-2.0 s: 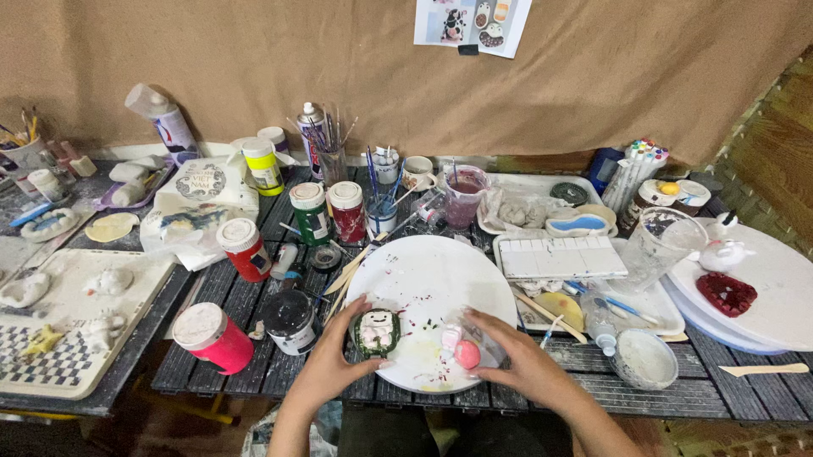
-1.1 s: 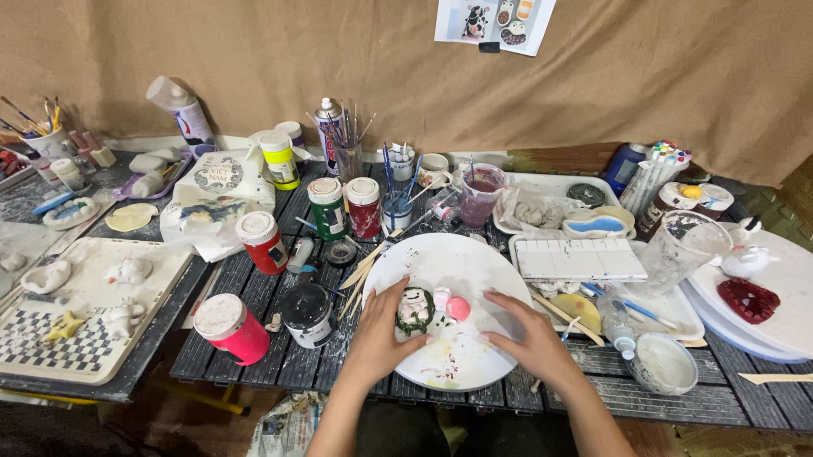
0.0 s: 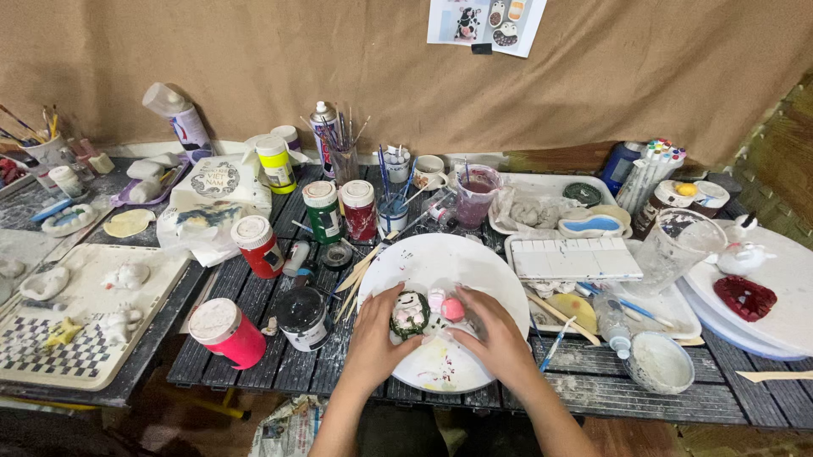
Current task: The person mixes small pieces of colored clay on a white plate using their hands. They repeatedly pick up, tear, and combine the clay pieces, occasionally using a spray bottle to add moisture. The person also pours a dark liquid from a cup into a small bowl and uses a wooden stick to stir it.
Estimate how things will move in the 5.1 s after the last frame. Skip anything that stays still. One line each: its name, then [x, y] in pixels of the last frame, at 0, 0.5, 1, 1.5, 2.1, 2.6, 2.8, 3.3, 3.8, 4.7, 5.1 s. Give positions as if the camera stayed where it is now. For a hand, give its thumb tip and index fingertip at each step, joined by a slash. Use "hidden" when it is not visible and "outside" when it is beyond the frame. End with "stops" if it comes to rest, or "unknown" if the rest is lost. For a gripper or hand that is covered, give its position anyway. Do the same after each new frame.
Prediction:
bright pink clay piece: [453, 308] [494, 290] [491, 301] [492, 303] [481, 295] [462, 307] stops
small pale pink clay piece: [436, 301] [436, 301] hidden hidden [470, 294] [443, 291] stops
clear spray bottle with blue cap: [612, 325] [612, 325] [612, 325] [612, 325] [612, 325] [612, 325] [613, 322] [614, 315] [612, 313] [528, 342] [507, 335]
left hand: [422, 342]/[399, 286] [414, 317]/[397, 279] [490, 322]/[460, 300] [503, 316]/[471, 313] [458, 296]/[447, 300] [435, 330]/[400, 275] [431, 332]/[404, 281] [436, 328]/[409, 268] [437, 326]/[404, 268] [434, 328]/[406, 270] [484, 374]/[474, 360]
right hand: [451, 336]/[459, 288] [511, 283]/[487, 280] [511, 295]/[486, 291] [514, 302]/[490, 293] [476, 300]/[476, 284] [472, 328]/[486, 280] [564, 340]/[588, 287] [609, 333]/[612, 300] [654, 305]/[617, 287] [527, 318]/[503, 281] [524, 300]/[502, 285]

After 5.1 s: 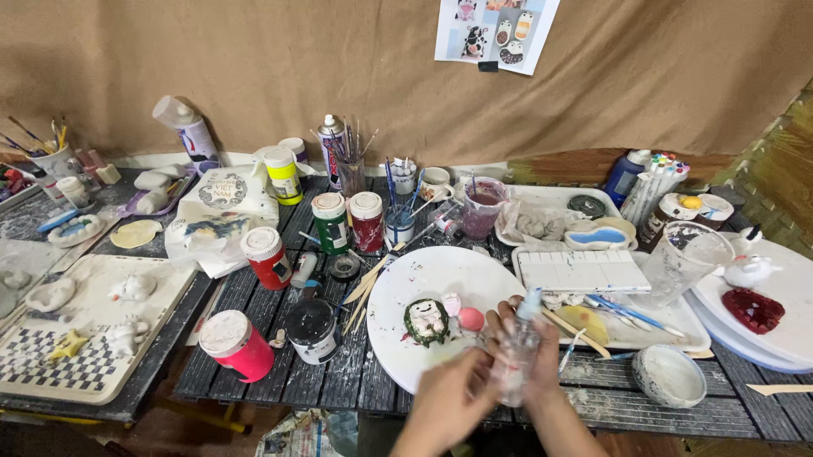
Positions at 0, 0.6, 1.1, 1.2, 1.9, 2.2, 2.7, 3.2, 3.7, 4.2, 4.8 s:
green and white clay figure: [427, 321] [431, 315] [439, 322] [440, 324] [441, 319] [440, 318] [437, 315] [438, 309] [447, 308] [472, 327] [463, 332]
clear spray bottle with blue cap: [517, 352] [502, 311] [490, 302] [480, 307] [484, 309] [495, 302] [497, 304] [518, 302] [506, 273] [508, 279] [508, 279]
left hand: [495, 391]/[483, 377] [443, 328]/[423, 286] [426, 299]/[424, 308] [425, 299]/[421, 308] [433, 281]/[422, 306] [434, 282]/[423, 305] [433, 281]/[419, 300] [442, 265]/[426, 284] [439, 266]/[433, 281] [464, 289]/[457, 299] [451, 284]/[446, 296]
right hand: [534, 317]/[511, 301] [497, 331]/[476, 279] [481, 325]/[460, 275] [471, 330]/[454, 283] [475, 329]/[456, 284] [489, 325]/[469, 277] [492, 330]/[476, 283] [511, 326]/[503, 282] [494, 280]/[519, 246] [468, 337]/[483, 321] [469, 359]/[469, 314]

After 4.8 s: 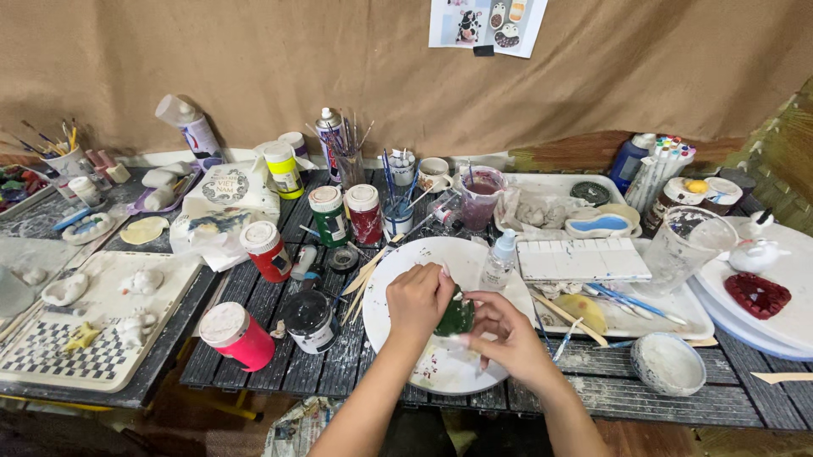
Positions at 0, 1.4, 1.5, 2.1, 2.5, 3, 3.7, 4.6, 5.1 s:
green and white clay figure: [456, 316] [477, 314] [477, 313] [475, 320] [494, 308] [471, 311] [460, 306] [460, 330] [461, 326]
left hand: [443, 269]/[439, 281] [460, 296]/[456, 295] [459, 294]/[451, 303] [443, 287]/[442, 302] [429, 274]/[425, 275] [450, 288]/[452, 284] [451, 312]/[450, 308] [460, 313]/[454, 330] [458, 311]/[463, 334]
right hand: [462, 342]/[463, 298] [476, 343]/[499, 317] [474, 342]/[498, 313] [493, 335]/[489, 311] [505, 330]/[503, 306] [479, 329]/[479, 300] [476, 320]/[479, 291] [475, 314]/[461, 313] [476, 302]/[456, 311]

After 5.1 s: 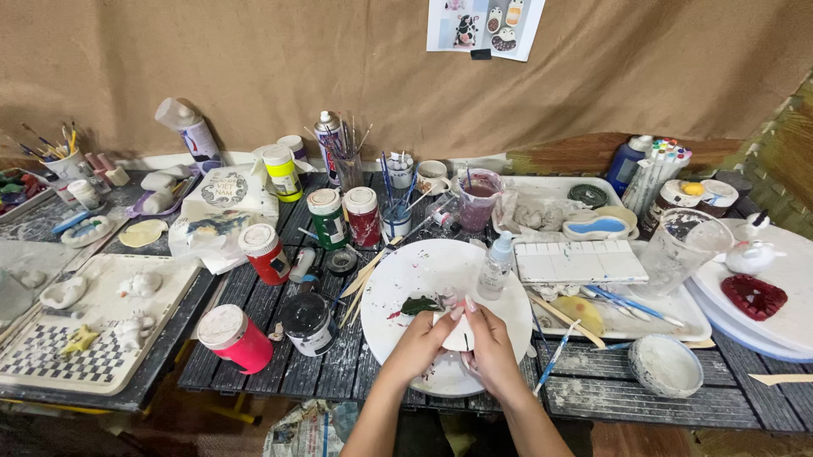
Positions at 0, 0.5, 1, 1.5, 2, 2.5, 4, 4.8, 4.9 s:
green and white clay figure: [457, 330] [451, 319] [468, 312] [450, 317] [448, 331] [449, 306] [456, 323] [451, 330] [451, 331]
left hand: [455, 315]/[460, 338] [437, 302]/[451, 321] [429, 298]/[433, 310] [423, 347]/[424, 301] [408, 304]/[408, 290] [430, 304]/[433, 296] [429, 320]/[429, 304] [438, 307]/[444, 307] [441, 306]/[447, 308]
right hand: [473, 305]/[452, 315] [470, 292]/[451, 308] [473, 299]/[465, 301] [474, 332]/[459, 301] [476, 352]/[454, 309] [447, 317]/[448, 301] [474, 344]/[474, 330] [473, 362]/[469, 348] [474, 366]/[471, 355]

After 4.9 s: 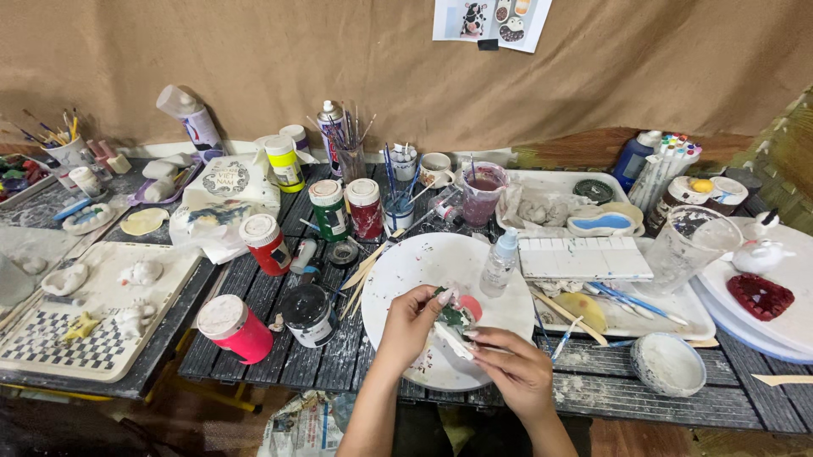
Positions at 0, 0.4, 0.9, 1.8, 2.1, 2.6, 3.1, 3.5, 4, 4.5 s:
green and white clay figure: [455, 324] [480, 326] [462, 307] [464, 325] stops
left hand: [445, 298]/[451, 301] [451, 300]/[454, 308] [446, 282]/[447, 280] [417, 267]/[419, 266] [410, 270]/[415, 262] [447, 283]/[444, 275] [461, 295]/[458, 294] [442, 293]/[441, 283] [429, 282]/[441, 249] [438, 246]/[435, 237]
right hand: [477, 359]/[475, 348] [506, 336]/[501, 321] [488, 319]/[476, 307] [497, 313]/[501, 294] [503, 316]/[508, 296] [484, 325]/[482, 302] [476, 325]/[482, 292] [496, 323]/[507, 305] [501, 320]/[512, 302] [504, 320]/[514, 300]

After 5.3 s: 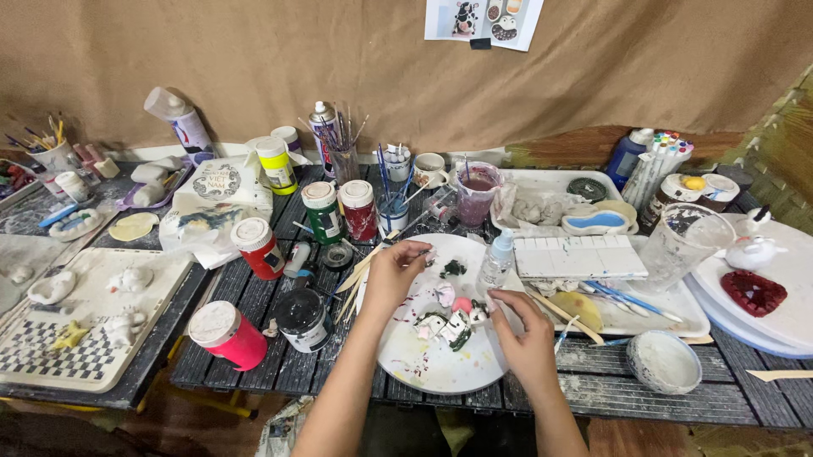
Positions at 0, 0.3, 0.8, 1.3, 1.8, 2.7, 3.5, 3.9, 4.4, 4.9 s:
left hand: [423, 261]/[428, 250] [437, 274]/[444, 261] [446, 257]/[446, 251] [471, 307]/[476, 303] [460, 305]/[462, 302] [418, 296]/[421, 282] [378, 250]/[379, 235] [435, 295]/[441, 284] [470, 329]/[466, 335] [461, 322]/[457, 344]
right hand: [496, 313]/[493, 294] [493, 316]/[490, 298] [505, 313]/[504, 301] [481, 318]/[476, 312] [478, 328]/[476, 311] [497, 319]/[489, 308] [497, 321]/[489, 307] [484, 333]/[487, 312] [476, 346]/[474, 327] [474, 339]/[469, 328]

